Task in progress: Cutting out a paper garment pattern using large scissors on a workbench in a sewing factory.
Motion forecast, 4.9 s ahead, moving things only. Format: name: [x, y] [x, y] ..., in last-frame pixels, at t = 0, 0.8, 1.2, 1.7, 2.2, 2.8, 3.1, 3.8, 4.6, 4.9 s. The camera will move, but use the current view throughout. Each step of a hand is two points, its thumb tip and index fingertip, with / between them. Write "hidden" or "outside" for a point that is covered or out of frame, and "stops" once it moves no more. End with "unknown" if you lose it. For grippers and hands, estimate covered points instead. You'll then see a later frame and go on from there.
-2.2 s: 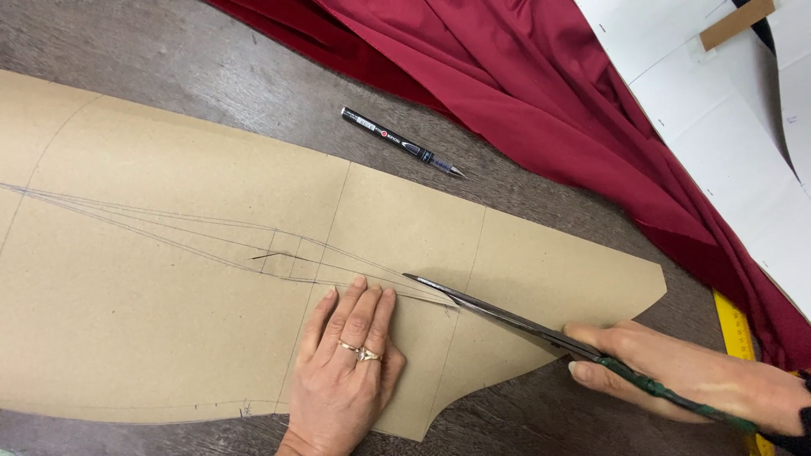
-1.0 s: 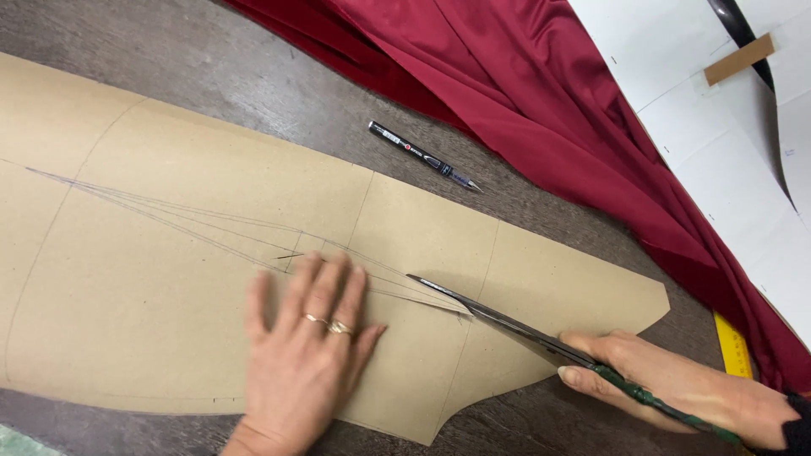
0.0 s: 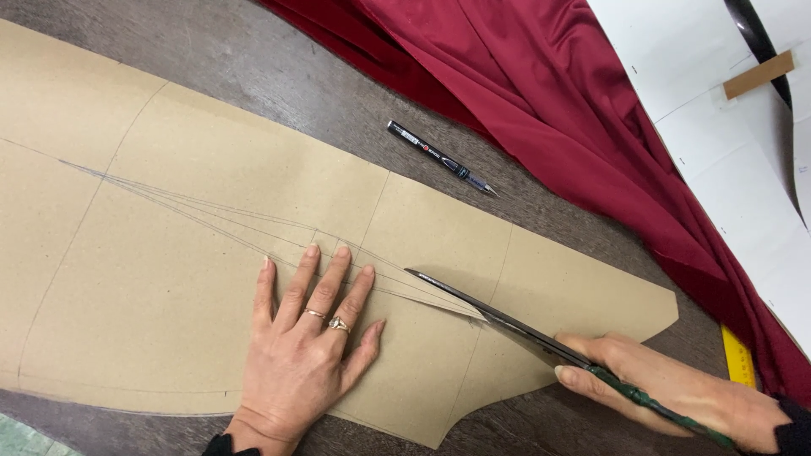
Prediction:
large green-handled scissors: [558, 351] [543, 342] [541, 342] [527, 337] [525, 334] [518, 326] [511, 320] [495, 320] [490, 335] [483, 335]
left hand: [381, 320]/[371, 270] [381, 321]/[359, 267] [382, 323]/[359, 267] [381, 323]/[350, 264] [382, 323]/[351, 267] [383, 325]/[352, 268] [384, 326]/[353, 266] [350, 320]/[325, 272] [333, 339]/[322, 289] [332, 339]/[319, 289]
right hand: [554, 373]/[567, 392] [537, 364]/[546, 382] [536, 367]/[541, 388] [521, 358]/[515, 373] [519, 357]/[521, 374] [507, 346]/[530, 365] [502, 341]/[519, 359] [506, 349]/[517, 366] [500, 366]/[471, 349] [495, 367]/[468, 367]

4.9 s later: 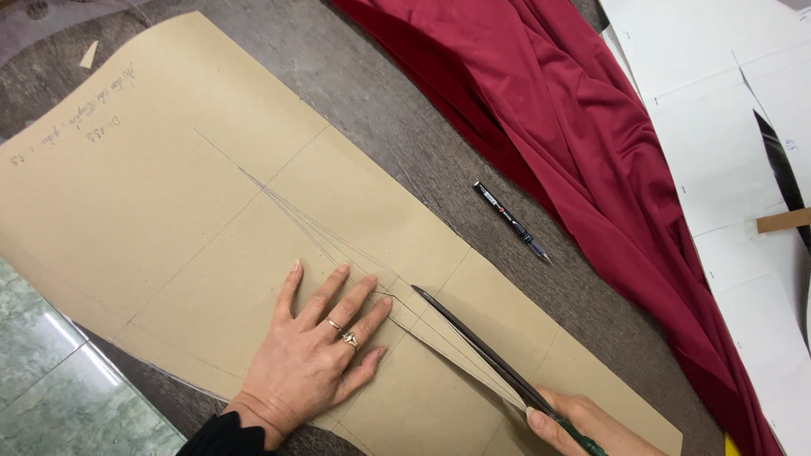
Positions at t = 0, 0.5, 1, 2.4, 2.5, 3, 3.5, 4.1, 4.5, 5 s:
large green-handled scissors: [514, 381] [516, 379] [515, 370] [519, 359] [518, 358] [511, 349] [510, 349] [498, 339] [497, 340] [488, 334]
left hand: [386, 349]/[388, 302] [385, 350]/[390, 303] [386, 349]/[391, 305] [384, 350]/[390, 308] [386, 349]/[390, 308] [386, 350]/[388, 312] [384, 352]/[388, 313] [383, 350]/[387, 314] [338, 319]/[355, 289] [338, 313]/[320, 243]
right hand: [525, 412]/[492, 409] [526, 409]/[506, 422] [527, 401]/[500, 393] [532, 396]/[511, 369] [533, 393]/[513, 370] [522, 384]/[500, 360] [512, 375]/[527, 398] [495, 364]/[490, 383] [498, 368]/[502, 388] [502, 369]/[481, 338]

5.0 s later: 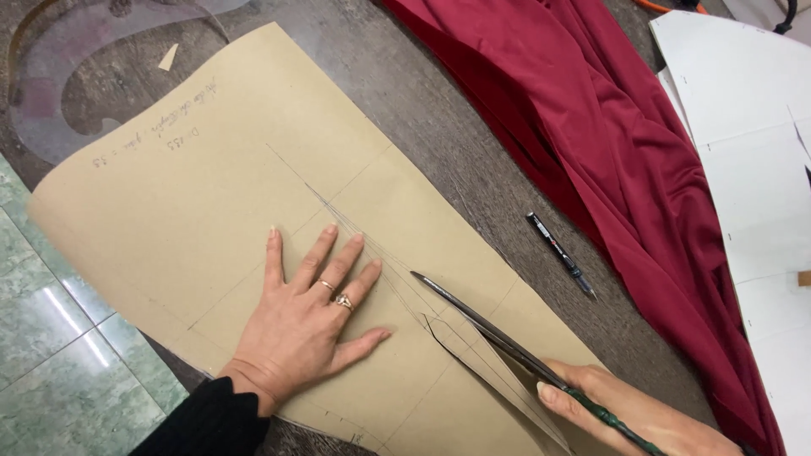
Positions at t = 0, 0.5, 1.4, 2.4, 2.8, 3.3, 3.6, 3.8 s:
large green-handled scissors: [533, 365] [529, 360] [518, 352] [510, 346] [500, 338] [488, 330] stops
left hand: [391, 333]/[379, 261] [390, 332]/[379, 267] [388, 330]/[368, 268] [389, 327]/[367, 261] [388, 329]/[366, 262] [388, 329]/[363, 266] stops
right hand: [551, 403]/[523, 367] [541, 394]/[515, 371] [575, 444]/[535, 378] [521, 381]/[501, 351] [509, 375]/[490, 346] [492, 362]/[475, 335] [486, 358]/[469, 334] [486, 359]/[475, 346]

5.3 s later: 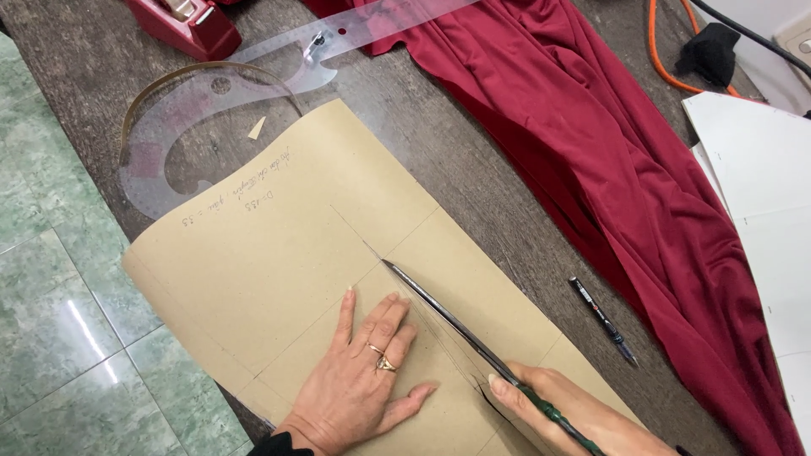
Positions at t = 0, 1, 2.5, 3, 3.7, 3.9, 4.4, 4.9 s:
large green-handled scissors: [499, 365] outside outside outside outside outside outside outside
left hand: [436, 385]/[412, 328] [431, 382]/[416, 328] [427, 380]/[425, 332] [416, 416]/[438, 368] [428, 424]/[472, 399] [430, 423]/[487, 396] [435, 421]/[468, 392] [460, 430]/[504, 390]
right hand: [498, 397]/[481, 382] outside outside outside outside outside outside outside

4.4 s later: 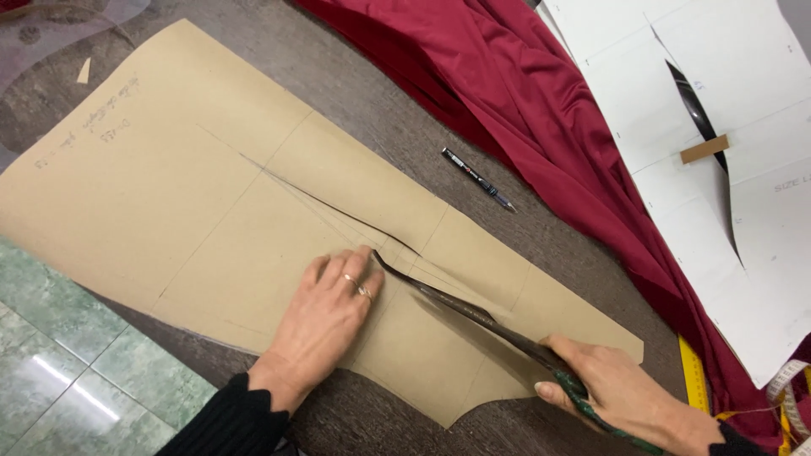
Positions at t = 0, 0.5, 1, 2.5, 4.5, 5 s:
large green-handled scissors: [530, 351] [536, 331] [514, 307] [471, 313] [458, 315] [457, 314]
brown paper garment pattern: [317, 243] [320, 242] [317, 235] [311, 216] hidden [315, 215]
left hand: [354, 301]/[377, 269] [371, 298]/[399, 253] [353, 293]/[391, 256] [299, 285]/[321, 296] unknown
right hand: [535, 386]/[541, 362] [550, 369]/[540, 340] [519, 340]/[516, 316] [478, 334]/[467, 343] [488, 364]/[489, 334] [488, 365]/[480, 340]

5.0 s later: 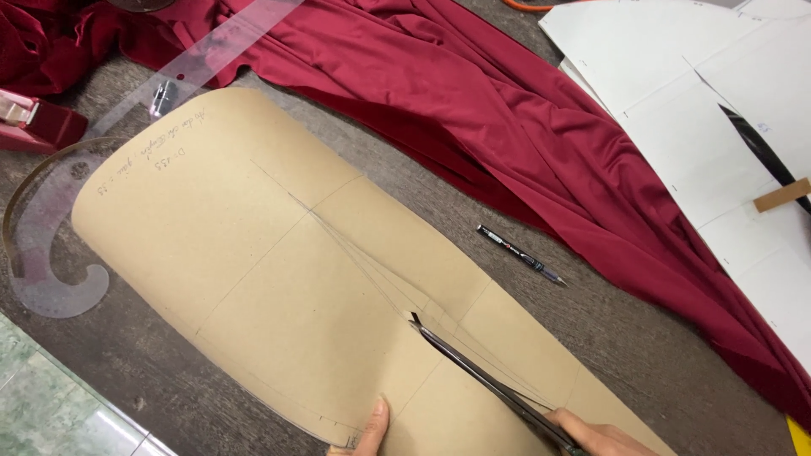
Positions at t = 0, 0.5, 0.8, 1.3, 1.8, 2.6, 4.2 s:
large green-handled scissors: [509, 395] [508, 403] [516, 406] [518, 409] [510, 396] [513, 388] [495, 378]
brown paper garment pattern: [348, 291] [346, 293] [346, 290] [351, 282] [346, 280] [353, 274] hidden
left hand: [385, 403]/[372, 411] [376, 405]/[371, 413] [377, 397]/[362, 443] [373, 393]/[350, 454] [382, 395]/outside [395, 388]/outside unknown
right hand: outside/[540, 424] outside/[529, 429] outside/[525, 430] outside/[514, 436] outside outside [537, 444]/[532, 410]

